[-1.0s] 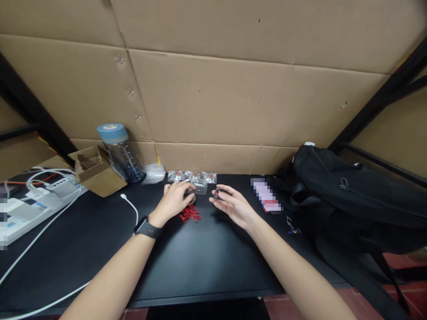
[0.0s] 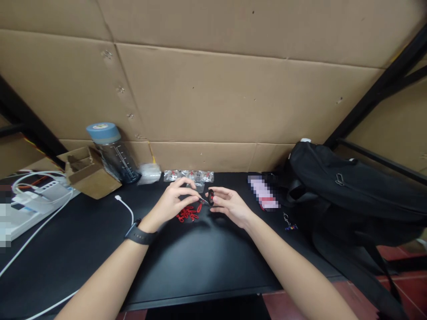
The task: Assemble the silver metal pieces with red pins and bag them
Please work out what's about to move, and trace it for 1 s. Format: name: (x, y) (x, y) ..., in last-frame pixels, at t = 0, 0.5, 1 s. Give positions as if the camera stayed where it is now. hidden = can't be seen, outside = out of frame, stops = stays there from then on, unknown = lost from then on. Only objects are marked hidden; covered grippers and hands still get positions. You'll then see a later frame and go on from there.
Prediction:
silver metal piece: (210, 196) (208, 205) (222, 197)

